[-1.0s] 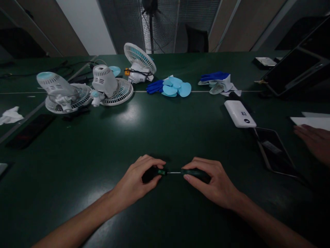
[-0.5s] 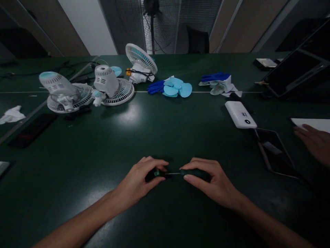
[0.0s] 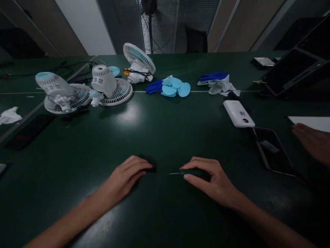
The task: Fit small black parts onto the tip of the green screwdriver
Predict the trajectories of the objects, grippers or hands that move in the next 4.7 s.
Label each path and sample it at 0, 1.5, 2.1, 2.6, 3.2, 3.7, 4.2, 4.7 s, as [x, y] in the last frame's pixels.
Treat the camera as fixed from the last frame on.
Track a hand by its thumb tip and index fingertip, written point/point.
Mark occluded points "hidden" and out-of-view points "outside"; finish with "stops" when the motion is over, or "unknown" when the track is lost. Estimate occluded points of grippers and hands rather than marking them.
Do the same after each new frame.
green-handled screwdriver: [192, 174] [192, 175] [193, 175] [192, 175] [192, 176] [191, 176] [191, 176] [185, 178]
small black plastic part: [148, 169] [69, 133] [67, 134] [69, 133] [68, 134] [126, 155] [152, 177] [154, 178]
tiny green circuit board: hidden hidden hidden hidden hidden [134, 153] [159, 175] hidden
left hand: [141, 170]/[151, 165] [76, 133]/[71, 127] [81, 133]/[76, 128] [76, 132]/[71, 128] [78, 134]/[71, 131] [134, 157]/[134, 150] [160, 179]/[164, 173] [162, 180]/[165, 175]
right hand: [186, 175]/[181, 173] [186, 177]/[181, 174] [186, 177]/[181, 174] [186, 177]/[181, 173] [186, 177]/[181, 174] [185, 178]/[180, 174] [185, 178]/[180, 175] [181, 180]/[175, 175]

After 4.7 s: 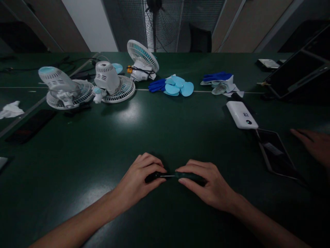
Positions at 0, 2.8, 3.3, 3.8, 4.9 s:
green-handled screwdriver: [187, 177] hidden [206, 197] [199, 163] [195, 167]
small black plastic part: [155, 176] [75, 132] [75, 130] [75, 130] [123, 149]
tiny green circuit board: hidden hidden hidden [83, 127] [129, 147]
left hand: [163, 179]/[167, 173] [77, 132]/[71, 126] [83, 132]/[79, 126] [84, 132]/[79, 125] [130, 154]/[131, 146]

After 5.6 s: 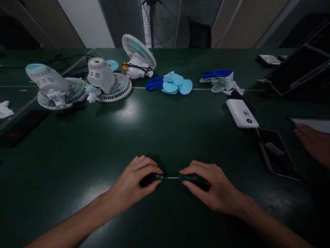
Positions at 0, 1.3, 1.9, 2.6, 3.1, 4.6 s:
small black plastic part: [151, 178] [75, 132] [73, 132] [73, 132] [69, 133] [153, 179]
left hand: [157, 180]/[163, 174] [81, 134]/[82, 128] [68, 136]/[66, 133] [82, 131]/[82, 126] [81, 133]/[80, 127] [162, 184]/[166, 177]

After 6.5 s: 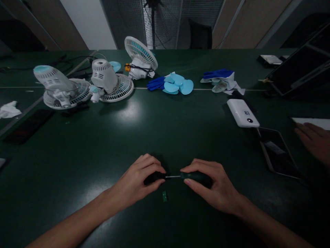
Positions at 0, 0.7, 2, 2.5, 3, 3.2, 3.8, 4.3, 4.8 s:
green-handled screwdriver: [192, 177] [198, 168] [198, 170] [197, 170] [197, 170] [197, 170] [197, 170] stops
small black plastic part: [155, 177] [99, 138] [79, 130] [79, 130] [76, 131] [77, 131] [76, 132] [76, 132] [150, 170]
tiny green circuit board: [165, 196] hidden hidden hidden hidden hidden hidden hidden [159, 168]
left hand: [161, 180]/[165, 174] [106, 142]/[108, 133] [77, 131]/[72, 126] [83, 131]/[83, 125] [83, 132]/[82, 126] [84, 132]/[82, 126] [83, 132]/[79, 129] [85, 133]/[83, 129] [157, 173]/[163, 167]
right hand: [187, 179]/[182, 174] [192, 170]/[188, 166] [191, 172]/[187, 167] [191, 172]/[187, 167] [191, 173]/[187, 168] [191, 173]/[186, 168] [190, 173]/[186, 169] [189, 172]/[185, 168] [189, 175]/[184, 170]

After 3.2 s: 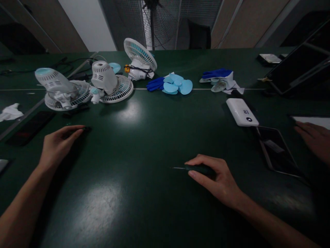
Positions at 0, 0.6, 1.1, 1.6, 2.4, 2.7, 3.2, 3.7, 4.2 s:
small black plastic part: [78, 132] [77, 133] [76, 133] [150, 170] [157, 174] [157, 174] [159, 175] [149, 160] [73, 131]
tiny green circuit board: hidden hidden hidden [158, 167] [165, 173] [165, 173] [178, 187] hidden hidden
left hand: [85, 132]/[83, 127] [83, 133]/[80, 130] [86, 134]/[84, 130] [156, 172]/[163, 166] [162, 176]/[166, 171] [162, 177]/[166, 172] [162, 178]/[166, 172] [145, 170]/[153, 164] [78, 135]/[75, 127]

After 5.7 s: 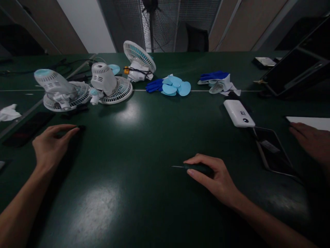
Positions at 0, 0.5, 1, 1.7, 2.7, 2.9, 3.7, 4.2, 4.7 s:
green-handled screwdriver: [195, 167] [195, 167] [194, 167] [194, 169] [189, 174] [188, 171] [198, 162] stops
small black plastic part: [74, 131] [73, 129] [71, 130] [91, 135] [152, 174] [155, 175] [153, 159] [79, 130] [82, 130]
left hand: [80, 131]/[74, 126] [81, 130]/[75, 126] [81, 129]/[74, 127] [100, 135]/[98, 131] [159, 177]/[164, 171] [160, 178]/[163, 172] [150, 165]/[156, 160] [87, 132]/[85, 125] [81, 131]/[85, 125]
right hand: [189, 170]/[184, 165] [189, 170]/[184, 165] [189, 170]/[184, 166] [188, 171]/[183, 167] [183, 177]/[177, 172] [183, 174]/[176, 168] [191, 163]/[187, 159] stops

